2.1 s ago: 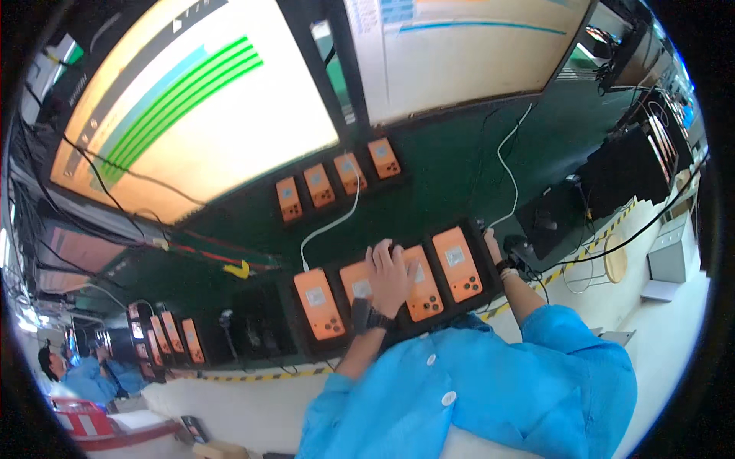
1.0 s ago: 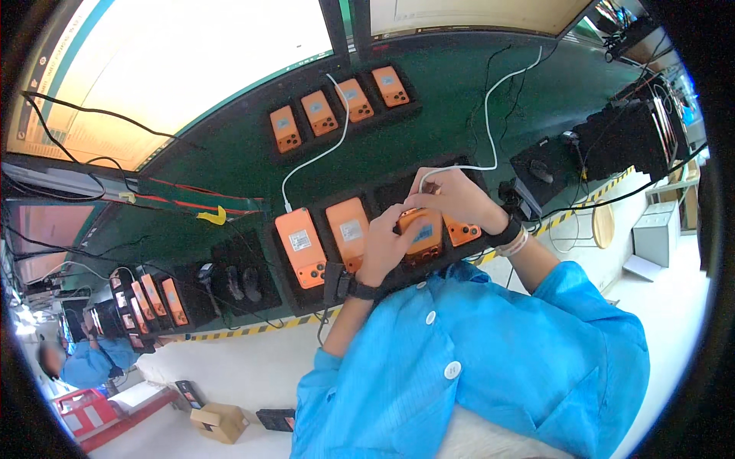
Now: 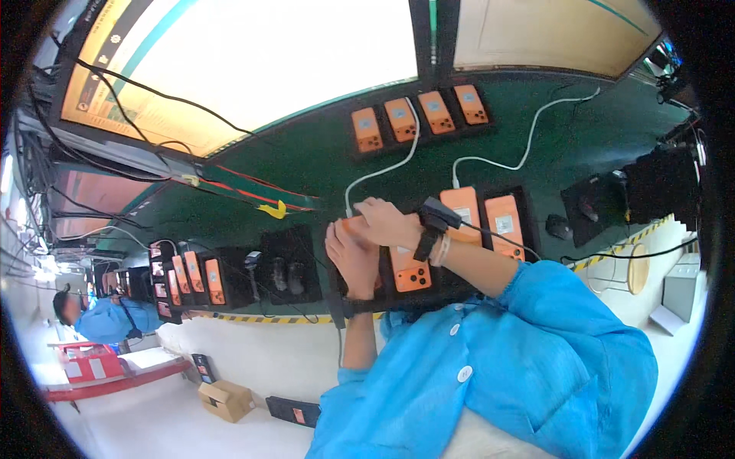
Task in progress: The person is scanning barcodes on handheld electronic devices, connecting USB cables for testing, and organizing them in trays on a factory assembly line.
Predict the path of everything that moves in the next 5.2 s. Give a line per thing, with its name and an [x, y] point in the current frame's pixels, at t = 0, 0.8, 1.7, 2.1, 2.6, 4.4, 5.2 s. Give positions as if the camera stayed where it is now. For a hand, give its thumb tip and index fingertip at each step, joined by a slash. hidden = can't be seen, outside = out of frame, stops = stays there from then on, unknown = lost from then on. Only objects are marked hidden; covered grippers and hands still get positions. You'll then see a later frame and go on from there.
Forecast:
orange smartphone: [409, 264] [409, 264] [409, 264] [409, 264] [409, 264] [407, 278] [412, 234]
orange smartphone: [350, 235] [355, 262] stops
white USB cable: [397, 164] [423, 155] [422, 155] [421, 150] [421, 152] [444, 167] [417, 131]
black barcode scanner: hidden [311, 253] [360, 275] [387, 265] [387, 261] hidden hidden
left hand: [374, 235]/[339, 221] [320, 245]/[309, 244] [369, 286]/[364, 295] [395, 269]/[397, 278] [398, 263]/[396, 272] [400, 269]/[397, 262] [434, 239]/[429, 232]
right hand: [359, 222]/[358, 214] [418, 213]/[421, 203] [411, 241]/[421, 217] [420, 224]/[418, 212] [413, 236]/[417, 213] [402, 256]/[398, 252] [507, 286]/[493, 287]

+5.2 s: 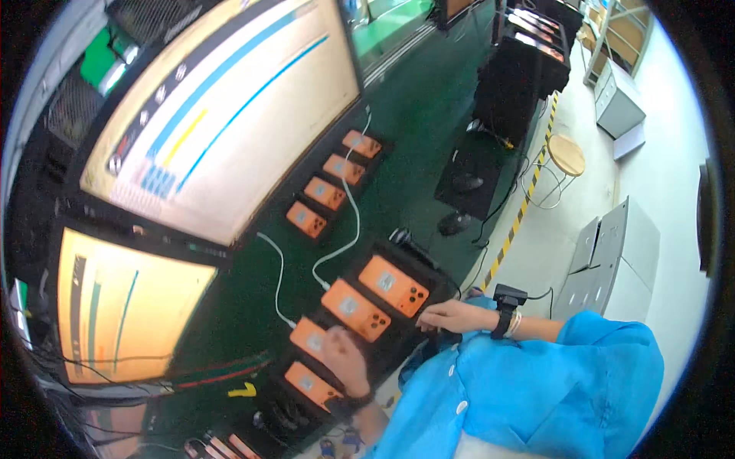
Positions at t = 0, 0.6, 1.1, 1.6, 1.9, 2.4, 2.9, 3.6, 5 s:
left hand: [343, 334]/[337, 330] [545, 212]/[547, 210] [517, 150]/[518, 149] [505, 42]/[506, 44] [497, 63]/[495, 65] [578, 288]/[563, 306] [508, 22]/[496, 22] [506, 30]/[495, 34] [502, 35]/[495, 38]
right hand: [425, 319]/[420, 326] [544, 260]/[533, 261] [584, 155]/[575, 153] [548, 19]/[543, 19] [503, 15]/[506, 21] [510, 10]/[510, 18] [500, 5]/[501, 14] [502, 22]/[495, 34] [500, 24]/[497, 36]

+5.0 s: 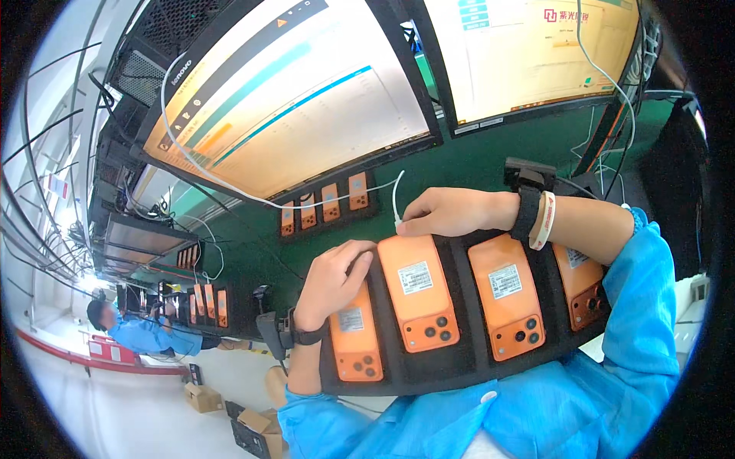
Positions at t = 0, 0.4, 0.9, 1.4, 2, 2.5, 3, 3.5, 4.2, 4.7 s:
left hand: [368, 256]/[369, 247] [369, 255]/[369, 247] [369, 255]/[369, 247] [369, 256]/[370, 248] [368, 255]/[369, 247] [292, 249]/[306, 245] [321, 248]/[323, 250] [352, 252]/[352, 248] [265, 290]/[263, 275] [366, 265]/[368, 264]
right hand: [398, 232]/[411, 235] [399, 231]/[414, 237] [399, 233]/[411, 237] [400, 232]/[411, 237] [398, 231]/[411, 237] [406, 236]/[421, 234] [427, 233]/[442, 228] [552, 161]/[546, 179] [549, 274]/[542, 277] [535, 327]/[527, 329]

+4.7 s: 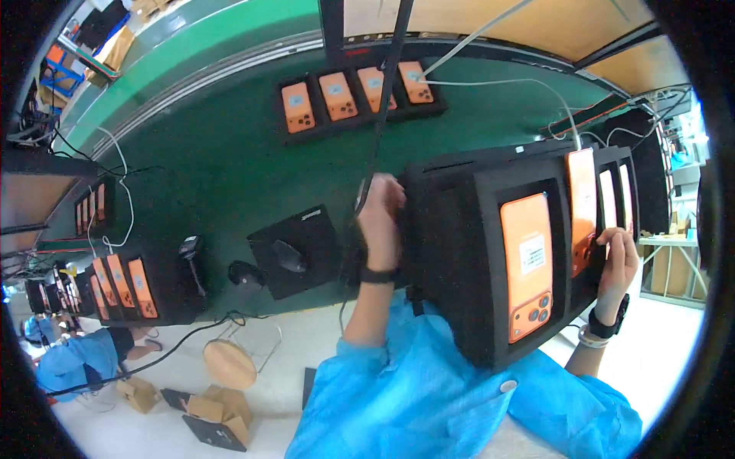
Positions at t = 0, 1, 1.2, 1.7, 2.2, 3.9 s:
black foam tray of phones: [357, 94] [357, 94] [357, 94] [343, 94] [349, 112] [247, 364]
orange smartphone: [416, 83] [416, 83] [416, 83] [415, 87] [414, 91] [250, 308]
orange smartphone: [297, 107] [297, 107] [297, 107] [328, 95] [278, 138] [243, 437]
left hand: [389, 186]/[391, 184] [237, 311]/[236, 310] [279, 148]/[280, 150] [333, 125]/[332, 128] [301, 176]/[290, 175] [304, 431]/[284, 414]
right hand: [617, 235]/[606, 239] [594, 246]/[583, 243] [589, 298]/[583, 285] [455, 355]/[452, 351] [378, 343]/[374, 334] [334, 235]/[317, 234]

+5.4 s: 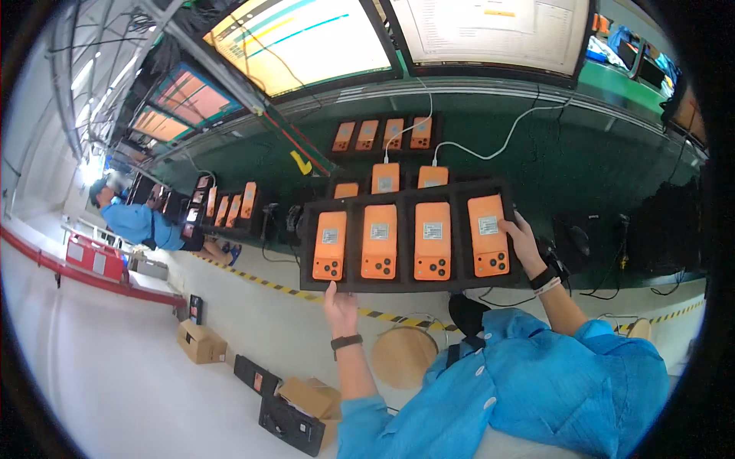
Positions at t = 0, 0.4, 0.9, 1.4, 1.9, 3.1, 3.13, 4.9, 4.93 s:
white USB cable: [509, 135] [509, 135] [510, 151] [506, 155] [557, 171] [536, 165] [534, 162] [532, 156] [532, 155]
black barcode scanner: [503, 209] [503, 209] [503, 209] [503, 209] [503, 209] [502, 227] [501, 228] [512, 180] [512, 180]
black foam tray of phones: [407, 240] [407, 227] stops
orange smartphone: [488, 235] [477, 221] [479, 217] [479, 217] [479, 217] [479, 217] [479, 217] [484, 240] [485, 239]
orange smartphone: [330, 244] [339, 227] [341, 217] stops
left hand: [331, 282]/[333, 270] [340, 270]/[341, 288] [404, 193]/[402, 187] [421, 200]/[423, 189] [474, 219]/[467, 181] [482, 220]/[470, 179] [482, 220]/[470, 179] [485, 231]/[485, 226] [484, 231]/[485, 225]
right hand: [503, 222]/[503, 213] [483, 194]/[484, 180] [435, 169]/[442, 178] [427, 184]/[435, 187] [520, 225]/[525, 229] [494, 250]/[513, 248] [494, 251]/[513, 247] [487, 208]/[491, 208] [487, 211]/[491, 210]

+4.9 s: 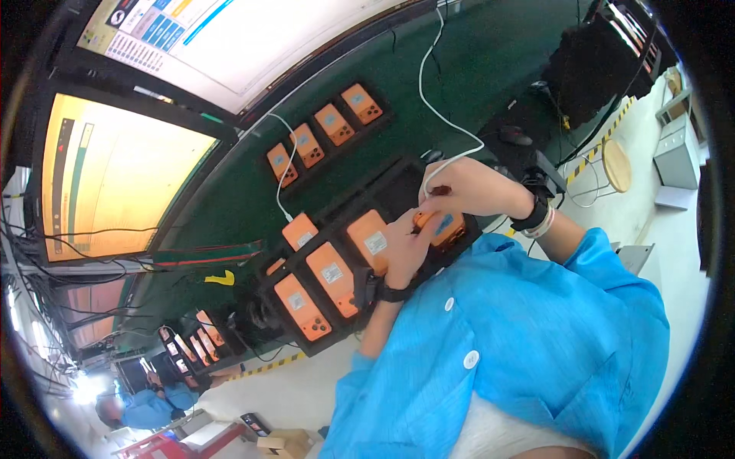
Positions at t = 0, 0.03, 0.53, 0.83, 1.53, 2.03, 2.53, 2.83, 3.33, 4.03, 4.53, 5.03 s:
white USB cable: [432, 109] [431, 108] [417, 87] [421, 95] stops
white USB cable: [291, 158] [291, 158] [291, 158] [299, 158] [298, 169] [273, 193] [279, 191] [285, 192] [280, 204] [280, 199] [271, 214] [265, 196]
black barcode scanner: hidden hidden hidden hidden [258, 287] [290, 276] [260, 331] [278, 320] [257, 298] [247, 300] [247, 300] hidden
orange smartphone: [441, 225] [441, 223] [415, 198] stops
orange smartphone: [302, 306] [302, 306] [302, 306] [302, 306] [302, 306] [302, 306] [302, 306] [302, 306] [302, 306] [279, 311] [282, 315] [280, 289]
left hand: [436, 217]/[431, 209] [435, 216]/[431, 208] [334, 254]/[329, 247] [276, 303]/[275, 298] [292, 298]/[283, 289] [307, 275]/[300, 271] [288, 334]/[290, 336] [307, 322]/[311, 323] [278, 296]/[273, 298] [276, 290]/[262, 278] [288, 302]/[276, 289] [263, 271]/[250, 263]
right hand: [428, 207]/[430, 200] [428, 208]/[431, 200] [392, 164]/[387, 145] [298, 221]/[308, 212] [304, 232]/[315, 229] [299, 279]/[289, 250] [300, 280]/[279, 247] [303, 283]/[289, 249] [301, 290]/[289, 269] [268, 272]/[271, 273] [268, 291]/[271, 287] [310, 276]/[315, 265]

